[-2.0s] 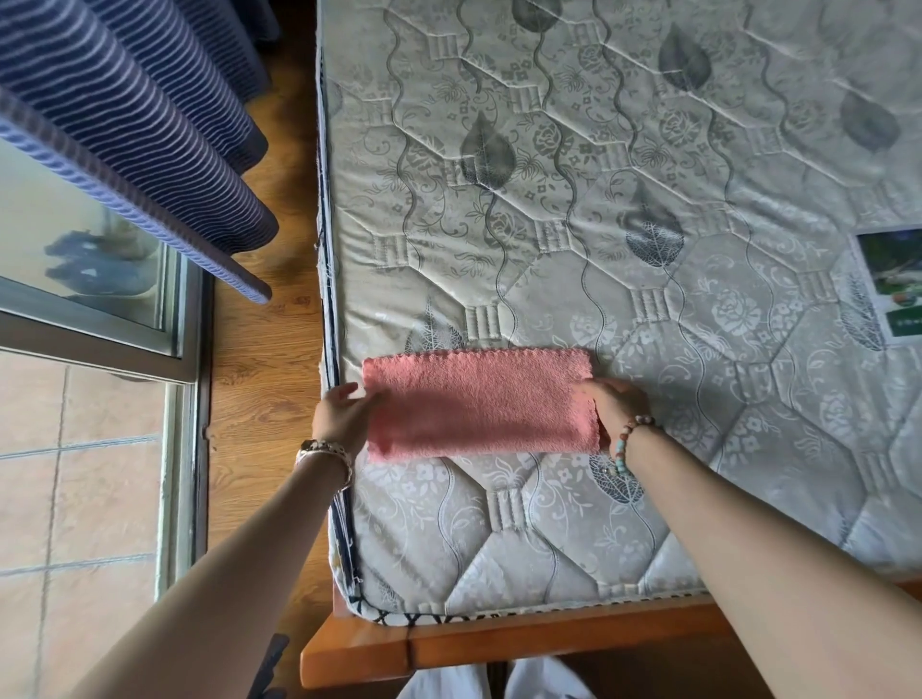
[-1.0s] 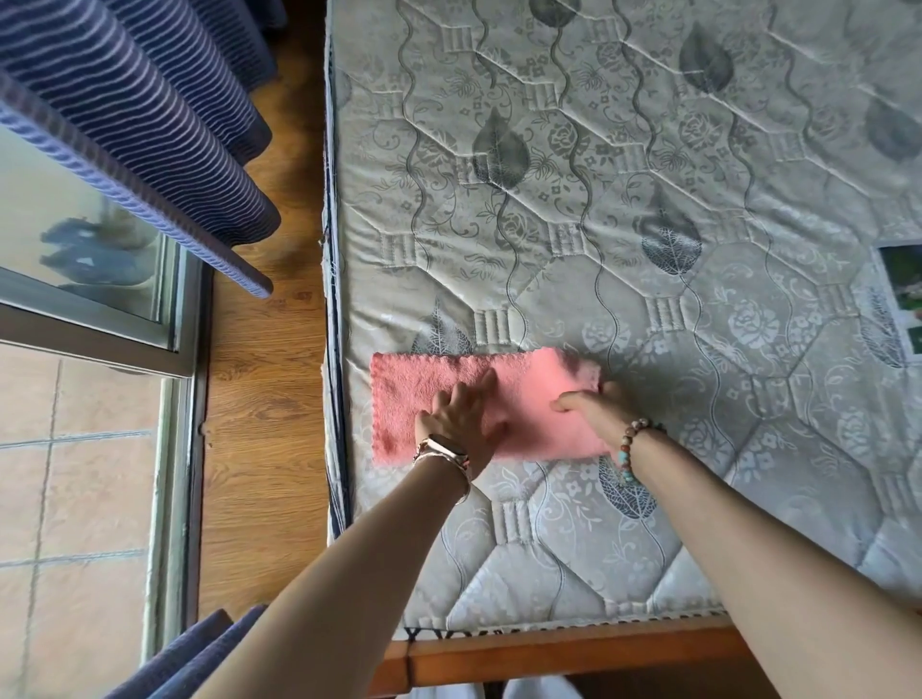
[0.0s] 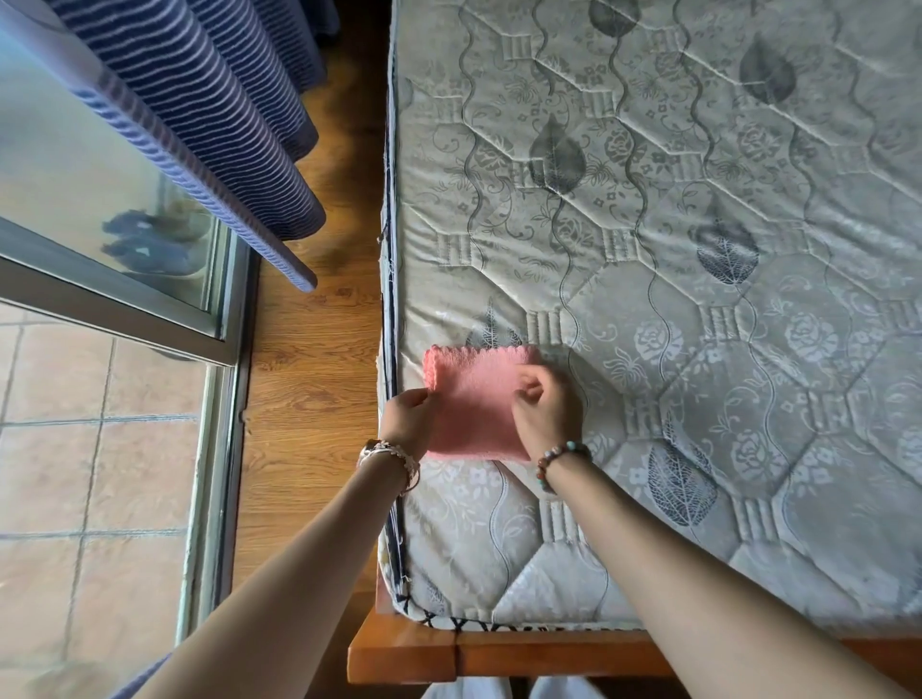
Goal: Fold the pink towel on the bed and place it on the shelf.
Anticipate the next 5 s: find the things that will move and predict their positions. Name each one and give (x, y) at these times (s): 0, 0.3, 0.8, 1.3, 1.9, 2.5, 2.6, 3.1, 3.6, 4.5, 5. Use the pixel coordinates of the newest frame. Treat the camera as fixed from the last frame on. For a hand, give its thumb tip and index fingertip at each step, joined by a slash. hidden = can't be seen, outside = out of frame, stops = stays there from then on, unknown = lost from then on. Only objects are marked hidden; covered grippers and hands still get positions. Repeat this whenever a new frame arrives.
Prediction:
light pink scalloped towel: (478, 402) (478, 407) (490, 413) (565, 367) hidden hidden hidden hidden hidden hidden hidden
left hand: (440, 396)/(444, 417) (428, 407)/(427, 407) (485, 404)/(477, 432) (551, 340)/(564, 357) unknown
right hand: (520, 400)/(510, 375) (518, 416)/(518, 377) (506, 405)/(508, 421) (630, 358)/(601, 373) unknown

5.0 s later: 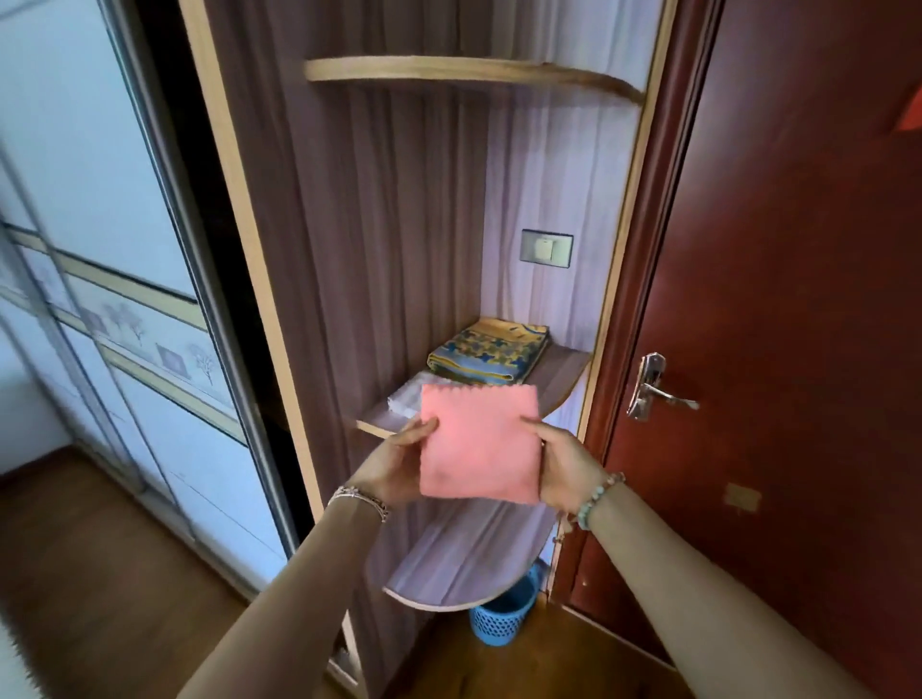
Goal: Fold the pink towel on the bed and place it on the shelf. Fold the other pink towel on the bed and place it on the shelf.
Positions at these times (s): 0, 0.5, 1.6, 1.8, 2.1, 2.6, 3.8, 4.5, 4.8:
light pink scalloped towel: (480, 441) (439, 355) (439, 388) (448, 387) (448, 387) hidden hidden hidden hidden
left hand: (445, 426)/(453, 415) (419, 344)/(413, 349) (391, 374)/(368, 382) (351, 371)/(338, 381) (135, 613)/(138, 593) unknown
right hand: (515, 426)/(496, 426) (448, 335)/(439, 344) (438, 341)/(432, 339) (411, 335)/(405, 333) (246, 441)/(234, 451) unknown

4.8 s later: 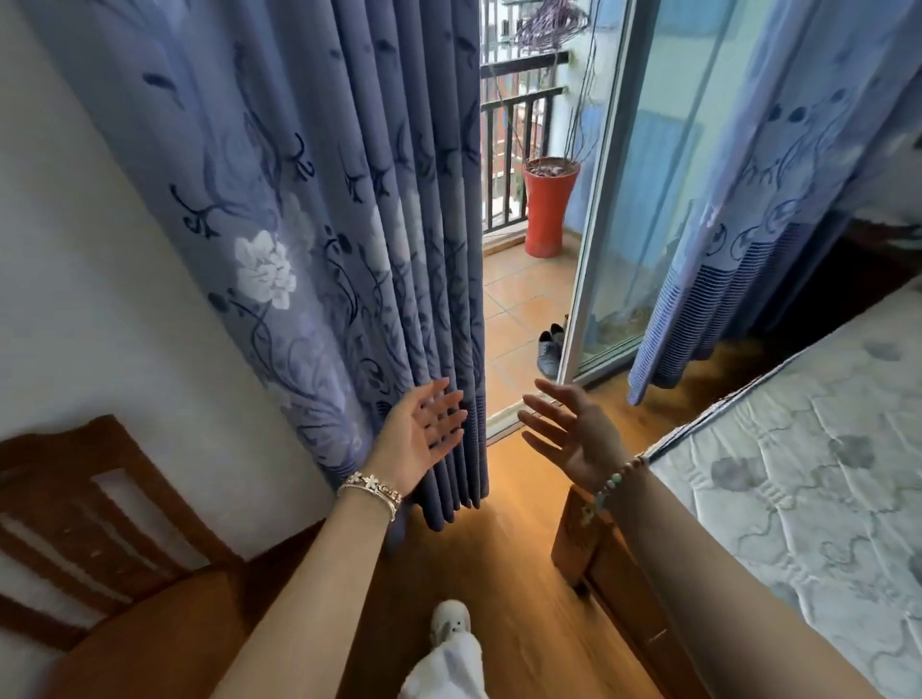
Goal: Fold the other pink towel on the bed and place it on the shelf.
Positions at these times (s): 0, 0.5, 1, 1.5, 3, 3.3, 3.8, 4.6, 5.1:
left hand: (436, 386)/(452, 386) (543, 252)/(554, 259) (651, 188)/(661, 193) (727, 167)/(738, 171) outside outside outside outside outside
right hand: (550, 388)/(531, 389) (610, 275)/(601, 273) (710, 217)/(698, 215) (777, 188)/(764, 190) outside outside outside outside outside

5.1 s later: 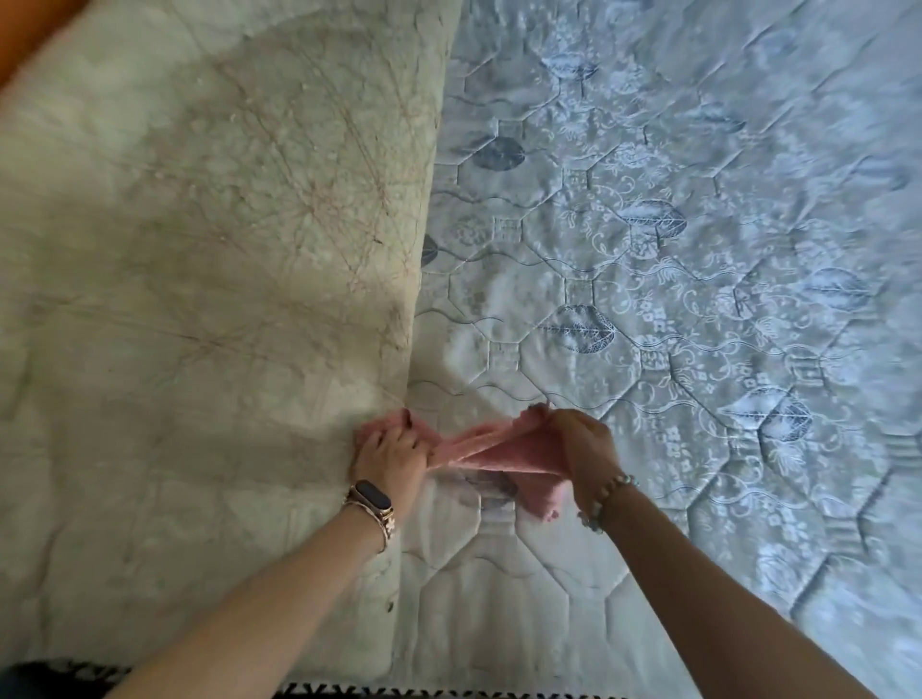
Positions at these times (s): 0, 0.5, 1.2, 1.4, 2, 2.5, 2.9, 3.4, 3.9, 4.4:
dusty pink fluffy towel: (490, 448) (577, 343) (560, 346) (551, 419) (542, 398) (532, 392) (533, 389) (531, 398) stops
left hand: (410, 466)/(420, 464) (448, 275)/(451, 272) (466, 423)/(469, 423) (479, 487)/(472, 496) (465, 390)/(463, 403) (452, 371)/(444, 393) (449, 394)/(452, 417) (441, 401)/(440, 414) (442, 402)/(437, 414) (443, 400)/(429, 406)
right hand: (547, 412)/(544, 415) (674, 286)/(671, 292) (661, 394)/(653, 394) (656, 448)/(657, 458) (612, 355)/(612, 351) (589, 332)/(593, 340) (594, 335)/(597, 345) (603, 357)/(604, 360) stops

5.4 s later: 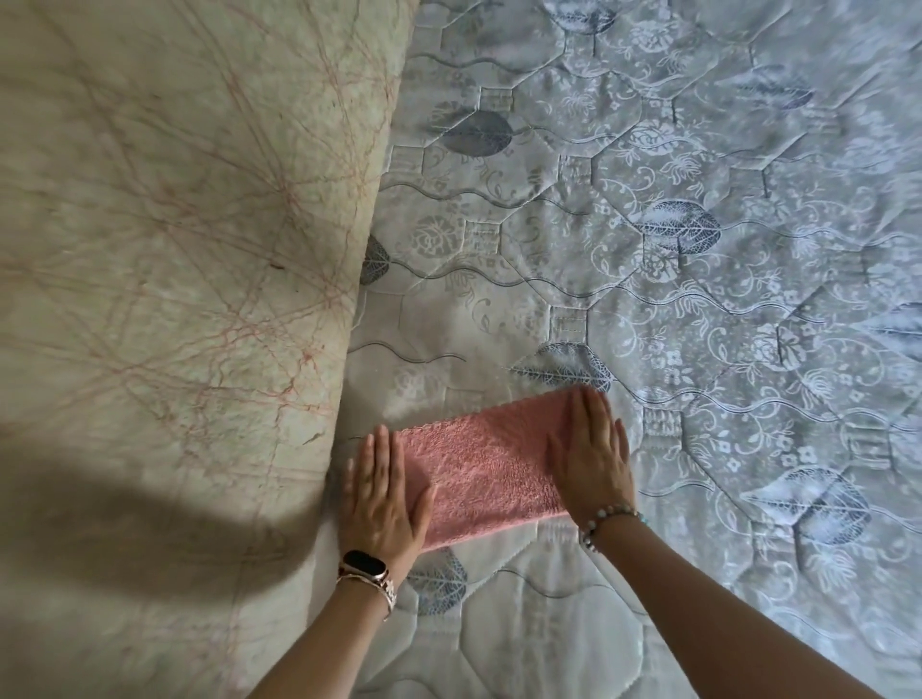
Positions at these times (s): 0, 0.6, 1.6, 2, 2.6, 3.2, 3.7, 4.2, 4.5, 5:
dusty pink fluffy towel: (487, 468) (493, 468) (426, 482) (418, 490) (424, 482) (442, 497) (652, 510) hidden hidden hidden
left hand: (433, 481)/(402, 439) (502, 504)/(473, 440) (375, 465)/(393, 473) (373, 481)/(370, 476) (405, 482)/(377, 447) (425, 483)/(434, 488) (621, 464)/(610, 471) unknown
right hand: (555, 432)/(580, 395) (549, 443)/(566, 457) (384, 505)/(386, 487) (455, 482)/(440, 440) (448, 470)/(462, 425) (468, 472)/(458, 481) (734, 507)/(655, 468) unknown

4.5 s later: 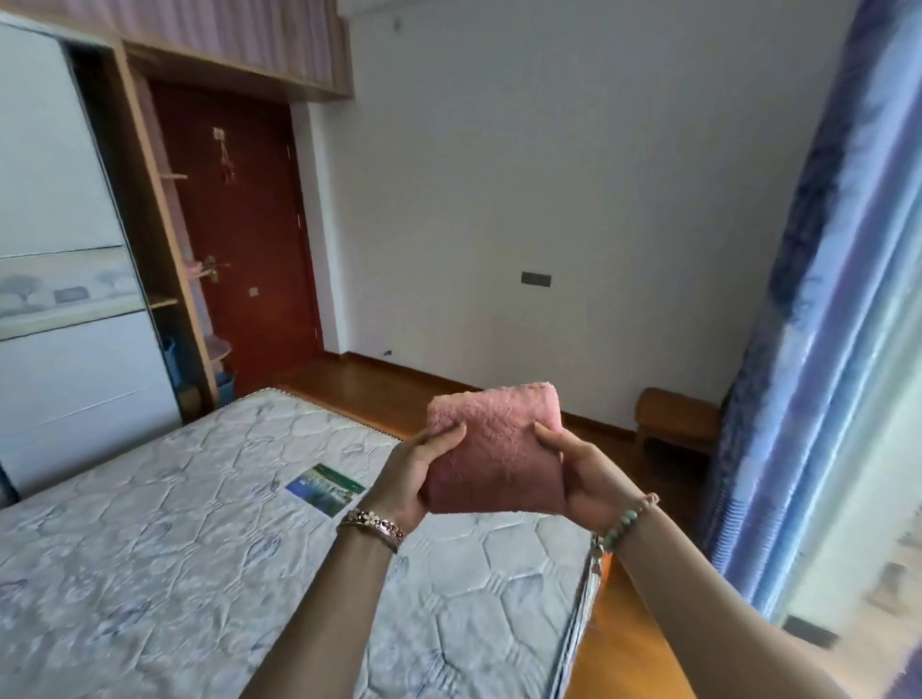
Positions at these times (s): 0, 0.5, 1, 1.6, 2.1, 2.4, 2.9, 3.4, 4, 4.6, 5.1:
dusty pink fluffy towel: (494, 450) (648, 372) (675, 320) (678, 283) (619, 284) (569, 266) (503, 271) (450, 280) (376, 269) (321, 257) (272, 256)
left hand: (468, 435)/(475, 432) (631, 352)/(626, 349) (659, 308)/(656, 303) (668, 275)/(664, 273) (609, 275)/(607, 273) (563, 261)/(560, 261) (499, 266)/(492, 268) (447, 277)/(438, 278) (371, 267)/(365, 266) (317, 254)/(310, 257) (265, 251)/(261, 252)
right hand: (529, 432)/(513, 432) (690, 357)/(669, 361) (703, 311)/(688, 315) (699, 273)/(686, 277) (629, 276)/(621, 277) (577, 261)/(569, 261) (508, 262)/(498, 264) (455, 274)/(447, 276) (380, 264)/(374, 266) (325, 252)/(320, 253) (273, 250)/(267, 253)

